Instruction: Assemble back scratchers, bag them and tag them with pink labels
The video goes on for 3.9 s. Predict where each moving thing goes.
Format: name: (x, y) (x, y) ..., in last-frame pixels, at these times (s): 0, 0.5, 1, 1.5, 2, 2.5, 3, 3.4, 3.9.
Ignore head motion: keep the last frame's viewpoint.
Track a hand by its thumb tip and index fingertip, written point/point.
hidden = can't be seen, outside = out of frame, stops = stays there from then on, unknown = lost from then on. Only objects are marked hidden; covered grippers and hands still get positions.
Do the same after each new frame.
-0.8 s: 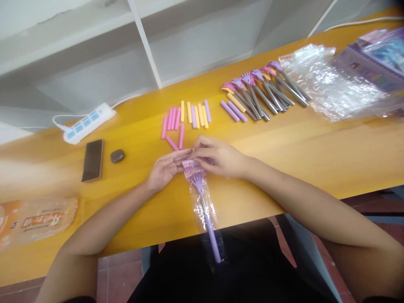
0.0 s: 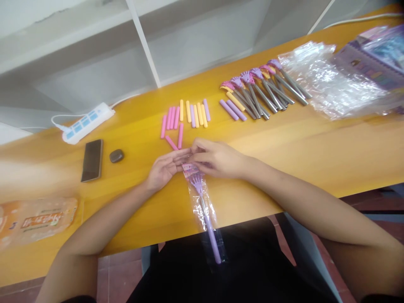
left hand: (175, 156)/(190, 151) (174, 156)/(191, 151) (191, 171)/(193, 154) (192, 176)/(195, 166) (193, 174)/(196, 166) (193, 175)/(193, 165) (194, 176)/(192, 168) stops
right hand: (195, 164)/(193, 165) (194, 153)/(195, 150) (196, 153)/(198, 155) (195, 167)/(196, 169) (196, 175)/(197, 175) (194, 172)/(206, 169) (193, 178)/(200, 167) (196, 179)/(198, 169) (194, 181)/(197, 171)

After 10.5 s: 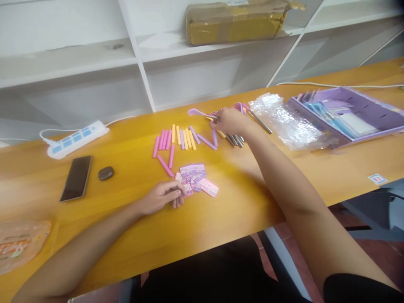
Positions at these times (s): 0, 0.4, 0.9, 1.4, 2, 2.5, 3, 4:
telescopic metal back scratcher with purple claw: (215, 118) (170, 149) (190, 123) (189, 127) (187, 130) (186, 132) (188, 134) (190, 150)
purple handle grip: (215, 139) (173, 174) (168, 185) (168, 187) (167, 189) (165, 184) (165, 184) (169, 185)
left hand: (182, 191)/(184, 196) (182, 194)/(186, 189) (183, 191)/(180, 201) (182, 191)/(180, 200) (181, 195)/(180, 202) (171, 199)/(167, 201) (171, 199)/(165, 198) (168, 203)/(165, 192)
right hand: (213, 124)/(217, 127) (171, 160)/(187, 159) (178, 124)/(178, 148) (176, 130)/(175, 154) (175, 132)/(175, 155) (174, 137)/(174, 155) (176, 137)/(177, 155) (179, 156)/(175, 172)

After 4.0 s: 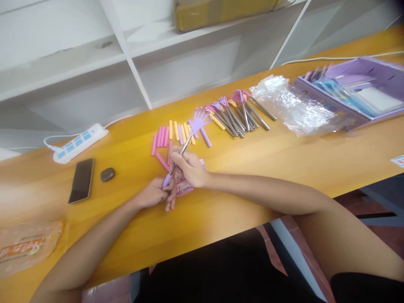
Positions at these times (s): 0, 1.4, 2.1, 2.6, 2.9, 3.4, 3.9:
telescopic metal back scratcher with purple claw: (186, 146) (183, 158) (183, 152) (181, 165) (179, 172) (175, 173) (177, 177)
purple handle grip: (167, 183) (169, 182) (164, 170) (160, 172) (158, 178) (154, 178) (156, 181)
left hand: (168, 200)/(164, 190) (173, 197)/(168, 190) (162, 177)/(168, 178) (160, 175)/(158, 178) (160, 179)/(156, 184) (152, 176)/(150, 184) (153, 180)/(153, 185)
right hand: (171, 153)/(171, 170) (192, 125)/(190, 149) (183, 136)/(184, 142) (198, 160)/(191, 163) (196, 167)/(195, 167) (197, 166)/(196, 170) (192, 175)/(192, 175)

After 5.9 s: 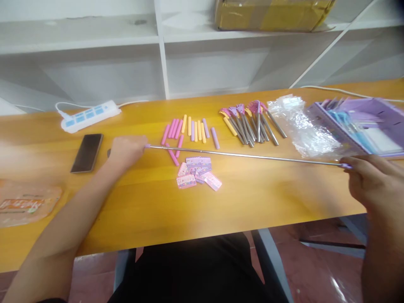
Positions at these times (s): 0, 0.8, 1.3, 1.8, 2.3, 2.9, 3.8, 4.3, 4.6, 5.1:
telescopic metal back scratcher with purple claw: (243, 156) (240, 156) (225, 152) (178, 149) (180, 155) (173, 165) (210, 144) (222, 150) (221, 148) (217, 149)
purple handle grip: (140, 146) (147, 149) (142, 152) (146, 156) hidden hidden (123, 139) (134, 144) (131, 145) (134, 148)
left hand: (145, 142)/(141, 150) (151, 146)/(151, 152) (144, 151)/(145, 154) (146, 156)/(146, 161) (144, 159)/(145, 164) (154, 166)/(155, 172) (129, 133)/(129, 147) (135, 143)/(137, 147) (132, 144)/(134, 147) (136, 148)/(136, 154)
right hand: (349, 167)/(344, 169) (328, 173)/(330, 171) (310, 154)/(304, 154) (213, 141)/(207, 145) (209, 155)/(210, 160) (194, 169)/(192, 171) (294, 148)/(293, 152) (319, 158)/(318, 162) (315, 153)/(320, 154) (304, 151)/(303, 152)

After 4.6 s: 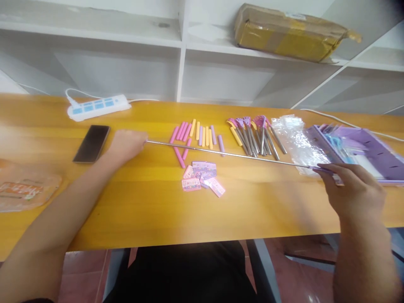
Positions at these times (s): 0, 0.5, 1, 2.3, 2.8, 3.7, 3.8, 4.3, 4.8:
telescopic metal back scratcher with purple claw: (229, 155) (224, 155) (185, 151) (183, 163) (244, 164) (237, 159) (237, 154) (172, 153) (171, 153)
purple handle grip: (138, 141) (142, 144) hidden (160, 161) (143, 141) (148, 149) (148, 149) (157, 154) (157, 153)
left hand: (140, 140)/(141, 144) (143, 145)/(142, 151) (155, 156)/(153, 161) (162, 161)/(159, 166) (143, 142)/(145, 147) (152, 149)/(150, 154) (152, 149)/(150, 154) (158, 155)/(158, 158) (159, 153)/(157, 157)
right hand: (314, 169)/(318, 171) (305, 167)/(303, 168) (215, 149)/(209, 152) (206, 160)/(204, 164) (339, 187)/(335, 190) (322, 175)/(314, 167) (325, 166)/(317, 160) (183, 154)/(180, 152) (288, 125)/(283, 124)

